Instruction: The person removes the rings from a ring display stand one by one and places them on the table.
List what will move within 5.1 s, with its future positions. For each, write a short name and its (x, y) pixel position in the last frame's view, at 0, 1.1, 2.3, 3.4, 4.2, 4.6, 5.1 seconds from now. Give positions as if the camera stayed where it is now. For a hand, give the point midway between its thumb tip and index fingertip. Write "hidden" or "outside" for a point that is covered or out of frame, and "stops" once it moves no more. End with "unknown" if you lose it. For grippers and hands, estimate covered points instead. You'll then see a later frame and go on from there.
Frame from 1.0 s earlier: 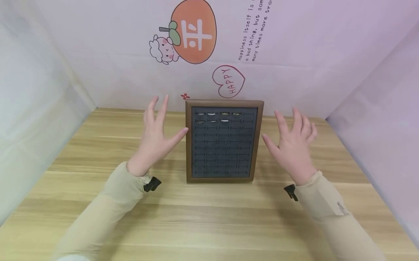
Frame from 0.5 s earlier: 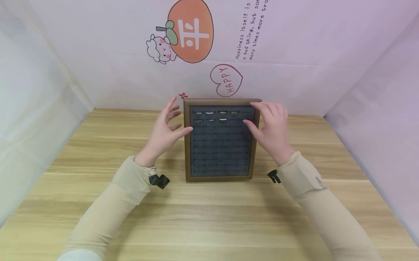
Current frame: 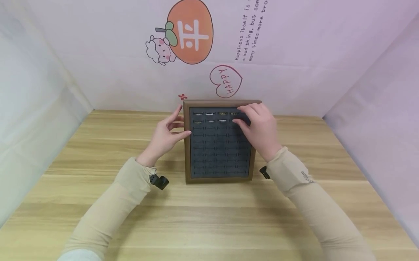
dark gold ring: (234, 114) (233, 115) (281, 132) (283, 154) (282, 157) stops
right hand: (240, 114) (238, 115) (287, 135) (288, 157) (286, 160) (284, 151) (277, 141)

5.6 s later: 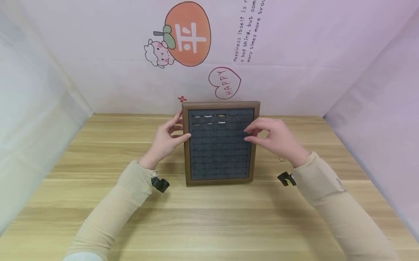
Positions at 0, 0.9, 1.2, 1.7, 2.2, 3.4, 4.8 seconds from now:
wide silver ring: (221, 123) (221, 123) (221, 123) (221, 123) (222, 124) (238, 131) (279, 143)
right hand: (250, 137) (229, 123) (227, 123) (227, 125) (227, 125) (245, 132) (284, 145)

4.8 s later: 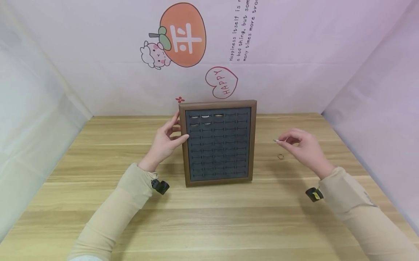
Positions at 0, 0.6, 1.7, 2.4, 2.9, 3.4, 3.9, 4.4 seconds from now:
wide silver ring: (276, 141) (288, 142) (293, 152) (290, 156) stops
right hand: (282, 143) (294, 144) (299, 153) (295, 158) (294, 158) (301, 146) (293, 139) (276, 135)

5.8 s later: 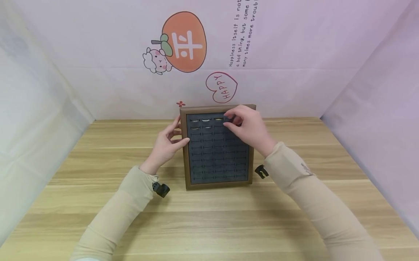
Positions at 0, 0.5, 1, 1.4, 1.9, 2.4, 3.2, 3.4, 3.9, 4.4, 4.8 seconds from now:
gold ring: (219, 120) (219, 120) (218, 120) (219, 120) (220, 121) (225, 123) (253, 135) (265, 136) (292, 142) (304, 151) (305, 155)
right hand: (229, 121) (224, 120) (223, 120) (224, 120) (225, 121) (232, 125) (259, 136) (271, 137) (299, 145) (309, 153) (310, 157)

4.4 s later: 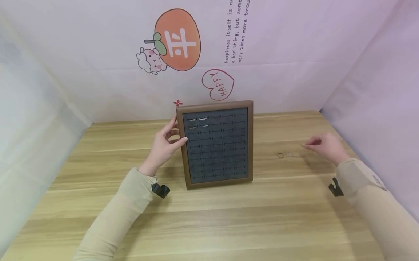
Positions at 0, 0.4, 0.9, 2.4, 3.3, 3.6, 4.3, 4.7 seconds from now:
gold ring: (303, 146) (304, 149) (299, 152) stops
right hand: (309, 148) (310, 151) (304, 155) (298, 130) (253, 122) (233, 124) (212, 126) (211, 127)

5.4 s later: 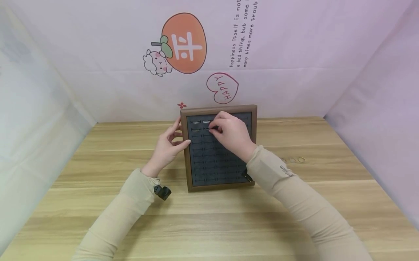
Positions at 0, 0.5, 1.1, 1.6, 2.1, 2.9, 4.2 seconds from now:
thin silver ring: (208, 130) (207, 130) (212, 131) (234, 134) (282, 133) (312, 149) (311, 158)
right hand: (214, 130) (214, 131) (217, 132) (241, 136) (288, 135) (317, 151) (315, 159)

